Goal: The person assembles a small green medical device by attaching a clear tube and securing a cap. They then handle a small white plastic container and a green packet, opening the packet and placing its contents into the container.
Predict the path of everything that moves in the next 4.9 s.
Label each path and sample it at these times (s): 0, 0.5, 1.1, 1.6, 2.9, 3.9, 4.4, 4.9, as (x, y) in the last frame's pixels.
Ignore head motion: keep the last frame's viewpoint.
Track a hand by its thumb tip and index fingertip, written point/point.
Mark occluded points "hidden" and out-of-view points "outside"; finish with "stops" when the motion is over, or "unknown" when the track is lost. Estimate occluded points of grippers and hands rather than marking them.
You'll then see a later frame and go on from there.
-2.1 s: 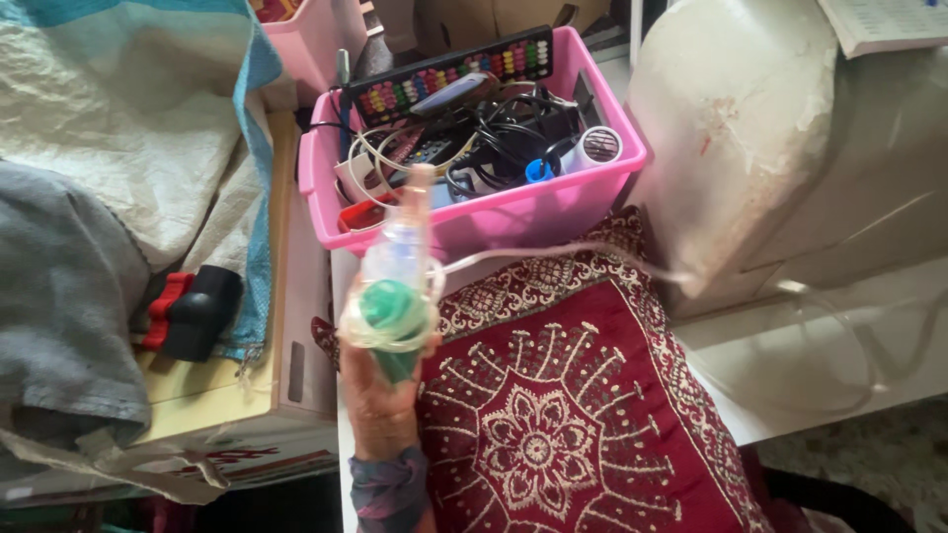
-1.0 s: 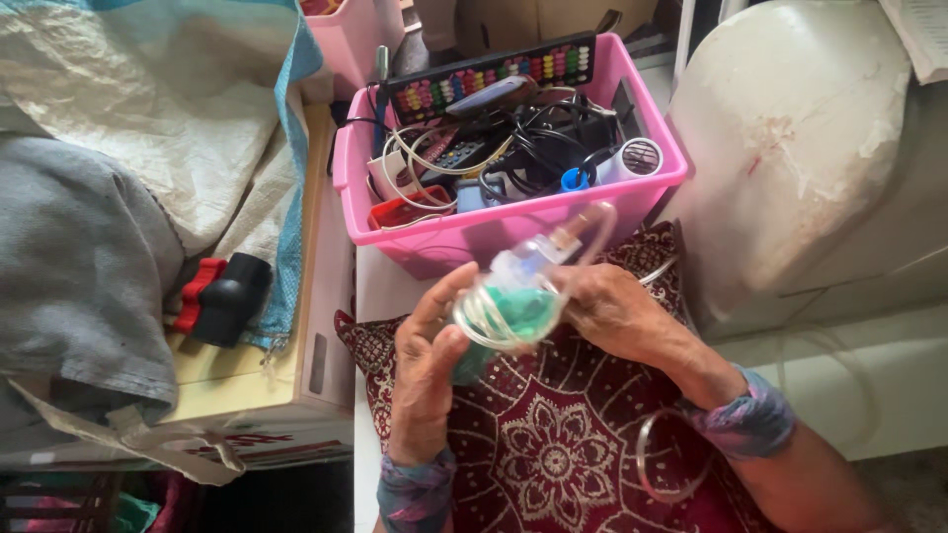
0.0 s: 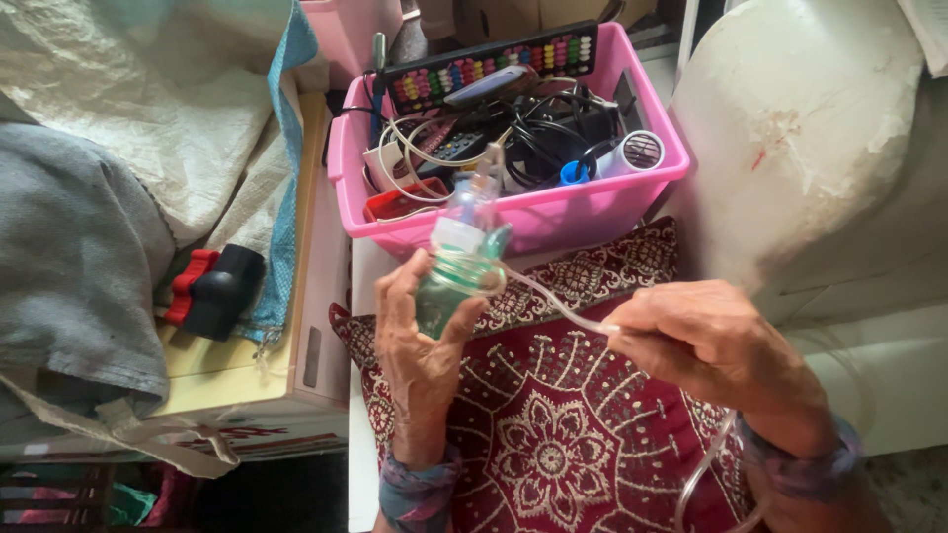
green nebulizer mask with clear tubing: (459, 266) (563, 363) (538, 357) (399, 260) (545, 316) (560, 406) (485, 297) (443, 258)
left hand: (481, 303)/(425, 253) (539, 404)/(547, 329) (487, 376)/(513, 312) (391, 298)/(360, 253) (534, 363)/(527, 291) (526, 433)/(556, 367) (451, 326)/(449, 267) (431, 286)/(403, 240)
right hand: (615, 345)/(617, 326) (610, 309)/(630, 276) (564, 344)/(549, 309) (560, 326)/(559, 311) (569, 341)/(596, 304) (561, 341)/(573, 325) (570, 323)/(565, 303) (581, 347)/(584, 333)

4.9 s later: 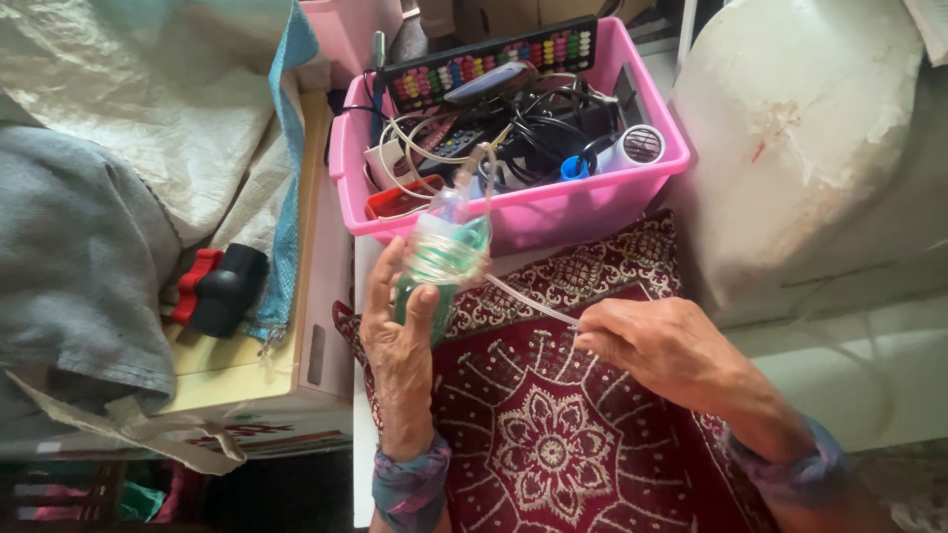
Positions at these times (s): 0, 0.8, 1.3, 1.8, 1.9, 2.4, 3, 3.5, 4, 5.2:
green nebulizer mask with clear tubing: (443, 259) (521, 299) (560, 403) (459, 296) (433, 274) (438, 259) (451, 258) (510, 284) (558, 360) (432, 250)
left hand: (431, 286)/(403, 242) (510, 335)/(495, 271) (525, 419)/(548, 322) (412, 331)/(430, 248) (397, 317)/(405, 244) (413, 293)/(394, 243) (446, 290)/(402, 244) (511, 318)/(470, 254) (531, 389)/(544, 318) (426, 290)/(390, 246)
right hand: (583, 346)/(586, 331) (563, 326)/(579, 302) (570, 348)/(571, 321) (548, 324)/(543, 319) (552, 329)/(554, 316) (585, 329)/(587, 308) (587, 358)/(590, 337) (594, 325)/(594, 290) (578, 311)/(572, 277) (577, 355)/(580, 332)

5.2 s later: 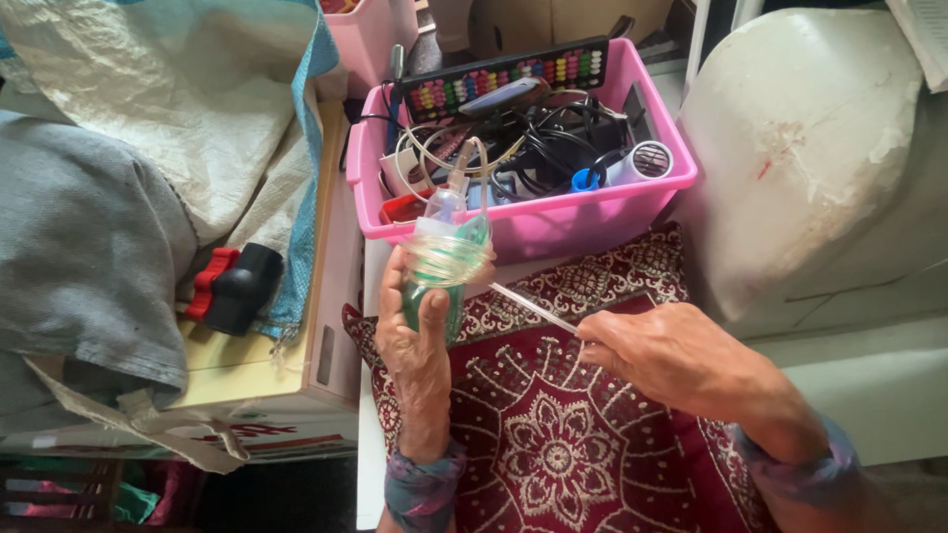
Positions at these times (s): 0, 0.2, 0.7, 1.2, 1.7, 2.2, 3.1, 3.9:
green nebulizer mask with clear tubing: (446, 255) (462, 262) (525, 284) (557, 335) (577, 388) (505, 299) (560, 346) (547, 324)
left hand: (441, 294)/(403, 249) (458, 296)/(421, 256) (530, 325)/(486, 258) (551, 373)/(550, 293) (534, 411)/(563, 317) (468, 328)/(484, 269) (525, 364)/(541, 306) (521, 352)/(523, 292)
right hand: (586, 362)/(589, 339) (593, 375)/(594, 350) (591, 326)/(620, 317) (580, 342)/(606, 319) (581, 312)/(569, 295) (556, 339)/(547, 338) (598, 247)/(591, 244) (635, 289)/(629, 247)

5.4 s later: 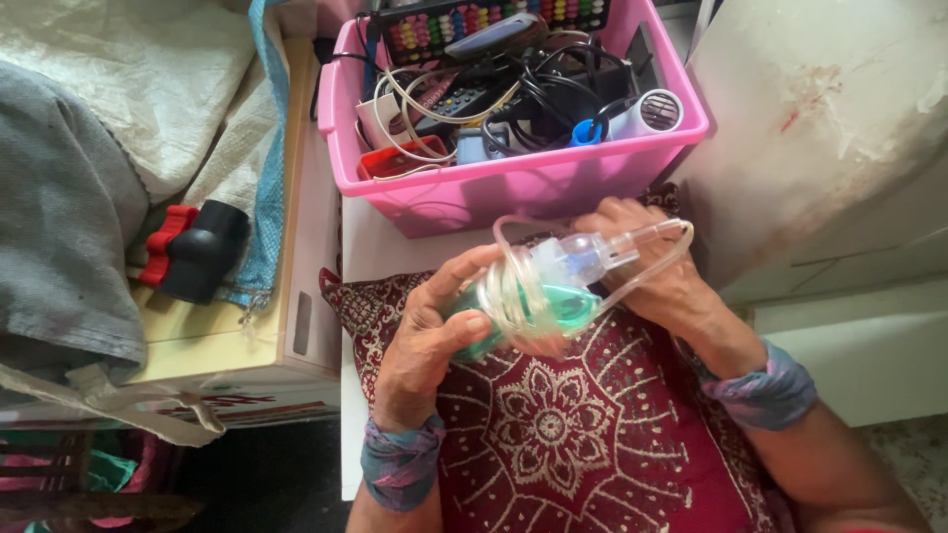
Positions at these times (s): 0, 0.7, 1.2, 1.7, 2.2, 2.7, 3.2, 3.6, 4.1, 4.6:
green nebulizer mask with clear tubing: (529, 296) (459, 224) (436, 210) (538, 262) (605, 374) (550, 300) (473, 224) (495, 232) (516, 242) (532, 251)
left hand: (483, 319)/(498, 253) (448, 262)/(411, 208) (444, 254)/(388, 207) (530, 295)/(509, 224) (569, 401)/(579, 278) (512, 331)/(506, 226) (445, 238)/(447, 204) (480, 255)/(451, 202) (510, 275)/(473, 211) (539, 303)/(504, 231)
right hand: (587, 252)/(582, 228) (581, 341)/(580, 324) (665, 377)/(661, 330) (738, 366)/(758, 309) (617, 215)/(630, 188) (595, 295)/(581, 292) (582, 343)/(577, 305) (621, 341)/(579, 319) (589, 294)/(586, 265) (585, 284)/(588, 243)

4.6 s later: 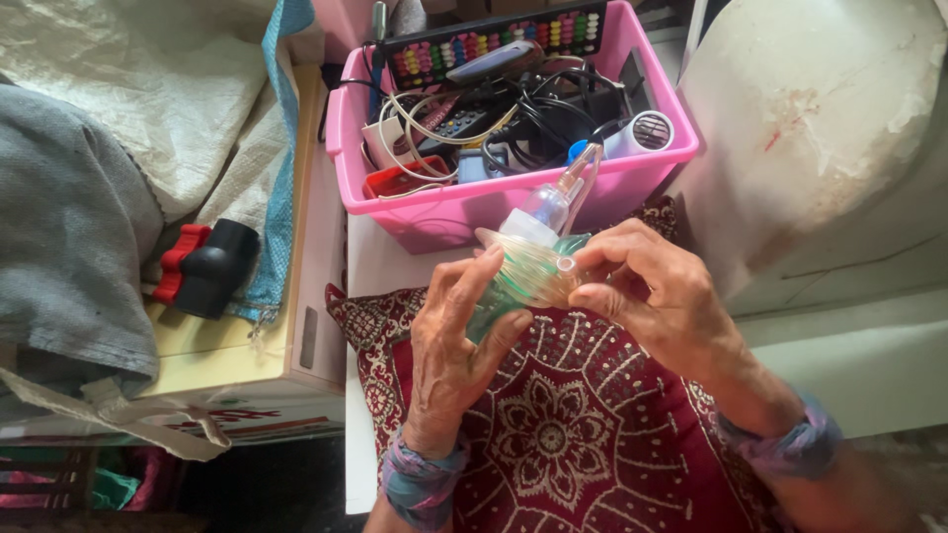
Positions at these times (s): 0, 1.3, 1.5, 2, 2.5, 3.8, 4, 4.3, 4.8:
green nebulizer mask with clear tubing: (524, 266) (522, 265) (519, 265) (526, 268) (526, 268) (499, 257) (485, 249) (463, 247) (165, 196)
left hand: (532, 315)/(497, 248) (532, 307)/(491, 240) (527, 302)/(490, 240) (530, 306)/(494, 246) (537, 307)/(492, 248) (515, 296)/(466, 242) (484, 290)/(444, 239) (454, 290)/(409, 241) (181, 215)/(101, 194)
right hand: (575, 297)/(577, 259) (571, 295)/(572, 277) (569, 291)/(566, 276) (565, 297)/(574, 288) (570, 292)/(571, 280) (534, 294)/(543, 254) (531, 292)/(540, 240) (520, 317)/(528, 253) (516, 341)/(506, 283)

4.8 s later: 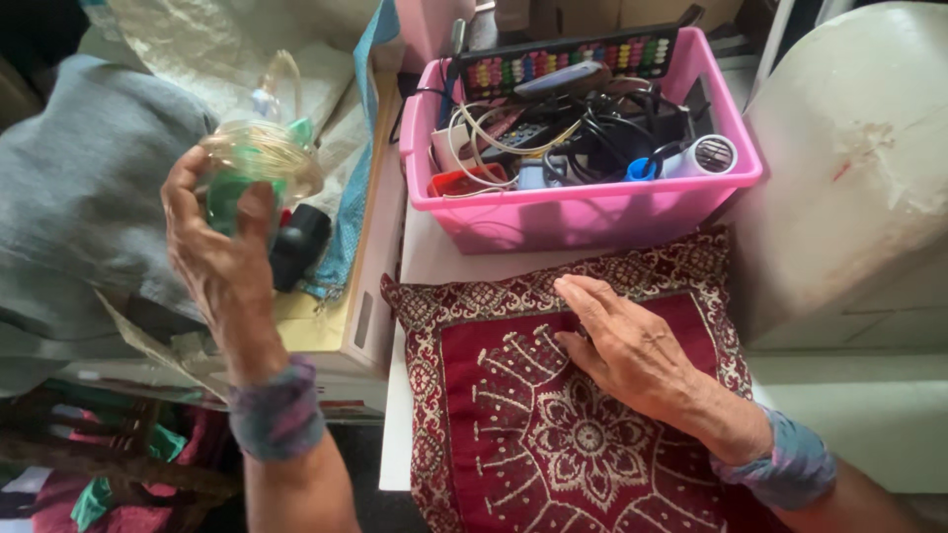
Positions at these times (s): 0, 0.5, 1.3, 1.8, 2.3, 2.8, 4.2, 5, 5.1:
green nebulizer mask with clear tubing: (259, 166) (294, 165) (280, 181) stops
white card holder with green lanyard: (560, 78) (560, 78) (563, 64) (548, 33) (610, 106) (593, 209) (608, 265) (557, 224) (514, 226)
left hand: (273, 183)/(208, 158) (334, 176)/(270, 120) (641, 260)/(632, 239) (638, 257)/(633, 237) (537, 213)/(564, 203) (510, 201)/(527, 233) (534, 241)/(579, 243) (492, 243)/(488, 222) (452, 240)/(445, 223)
right hand: (563, 337)/(560, 279) (561, 340)/(558, 293) (593, 57)/(618, 39) (592, 44)/(599, 41) (646, 163)/(625, 165) (634, 230)/(624, 221) (649, 238)/(635, 227) (630, 264)/(609, 220) (665, 265)/(634, 225)

